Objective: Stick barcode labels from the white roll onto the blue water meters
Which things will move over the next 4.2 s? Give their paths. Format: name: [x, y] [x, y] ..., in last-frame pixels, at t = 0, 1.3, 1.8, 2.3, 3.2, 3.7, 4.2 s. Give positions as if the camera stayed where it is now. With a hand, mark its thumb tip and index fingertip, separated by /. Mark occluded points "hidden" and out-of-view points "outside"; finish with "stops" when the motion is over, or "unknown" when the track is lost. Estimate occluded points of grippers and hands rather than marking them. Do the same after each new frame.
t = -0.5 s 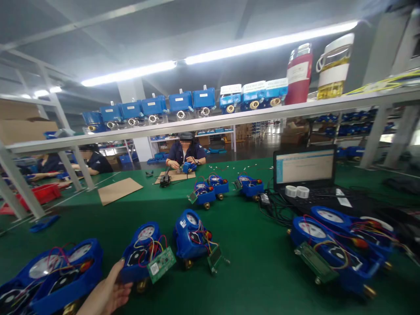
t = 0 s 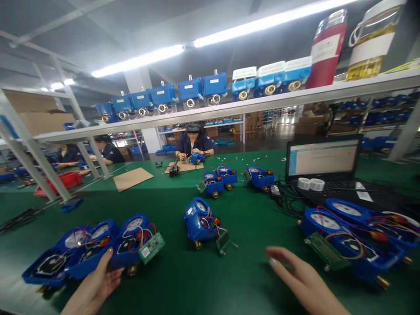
blue water meter with circuit board: [129, 242] [132, 244] [148, 244] [139, 237] stops
blue water meter with circuit board: [200, 221] [175, 223] [178, 222] [172, 217] [170, 211] stops
blue water meter with circuit board: [213, 183] [213, 183] [213, 183] [213, 183] [213, 183] [212, 185] [221, 224]
right hand: [261, 245]/[255, 241] [171, 211]/[182, 213] [176, 210]/[182, 214] [171, 208]/[176, 210] [214, 189]/[214, 193] [219, 182]/[220, 185] [231, 221]/[239, 230]

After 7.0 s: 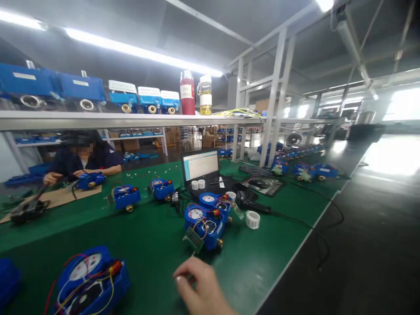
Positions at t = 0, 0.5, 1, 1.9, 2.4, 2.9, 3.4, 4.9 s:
white roll of barcode labels: [253, 220] [255, 221] outside outside hidden hidden outside hidden
right hand: [181, 278]/[177, 277] [260, 226]/[258, 224] outside outside outside outside outside outside

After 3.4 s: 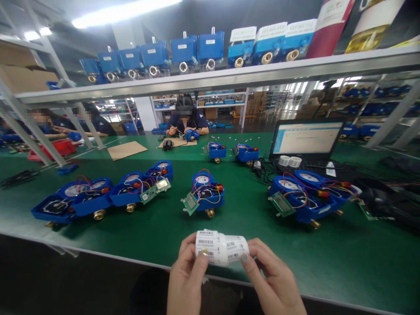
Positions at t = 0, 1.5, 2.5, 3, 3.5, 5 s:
white roll of barcode labels: [221, 248] [223, 257] [223, 260] [225, 262] [224, 256] [215, 262]
left hand: [205, 250]/[210, 245] [220, 264]/[221, 247] [223, 269]/[225, 257] [227, 277]/[228, 262] [222, 271]/[226, 256] [215, 268]/[220, 256]
right hand: [242, 258]/[233, 259] [237, 258]/[236, 268] [237, 260]/[238, 271] [239, 257]/[232, 242] [237, 259]/[234, 263] [233, 251]/[229, 252]

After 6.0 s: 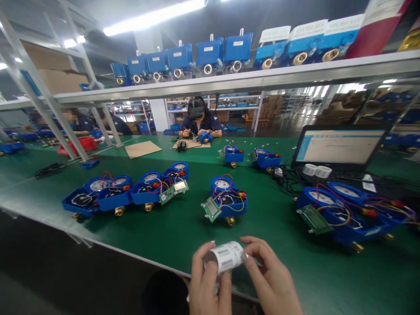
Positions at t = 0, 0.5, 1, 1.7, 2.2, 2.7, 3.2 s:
white roll of barcode labels: [224, 257] [217, 255] [215, 254] [199, 238] stops
left hand: [224, 271]/[223, 256] [217, 264]/[216, 251] [221, 261]/[216, 248] [205, 242]/[202, 237] stops
right hand: [245, 256]/[243, 262] [235, 249]/[237, 258] [233, 245]/[234, 253] [242, 212]/[240, 214] [240, 208]/[238, 209] stops

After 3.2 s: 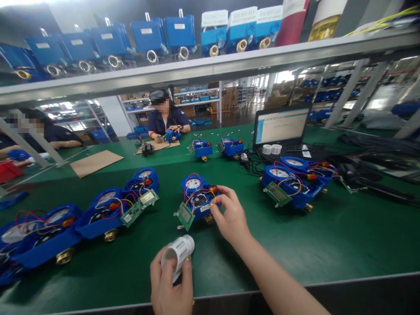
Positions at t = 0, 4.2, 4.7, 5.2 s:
blue water meter with circuit board: [202, 149] [219, 187] stops
small barcode label: [205, 207] [180, 193] stops
right hand: [214, 204]/[213, 206] [210, 184]/[206, 165] [240, 156]/[223, 164] [222, 197]/[215, 175]

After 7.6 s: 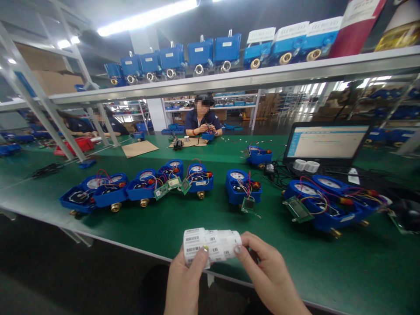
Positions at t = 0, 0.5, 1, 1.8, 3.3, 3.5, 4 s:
white roll of barcode labels: [211, 246] [212, 246] [207, 243] [214, 249] hidden [222, 233] [245, 211]
small barcode label: hidden hidden hidden hidden [238, 236] [245, 235] [271, 208]
left hand: [206, 244]/[205, 233] [209, 245]/[206, 235] [209, 244]/[207, 235] [217, 249]/[217, 240] unknown
right hand: [236, 245]/[232, 257] [236, 245]/[234, 256] [232, 250]/[227, 252] [236, 248]/[232, 238] [243, 236]/[240, 239] [250, 232]/[248, 237] [280, 208]/[276, 210]

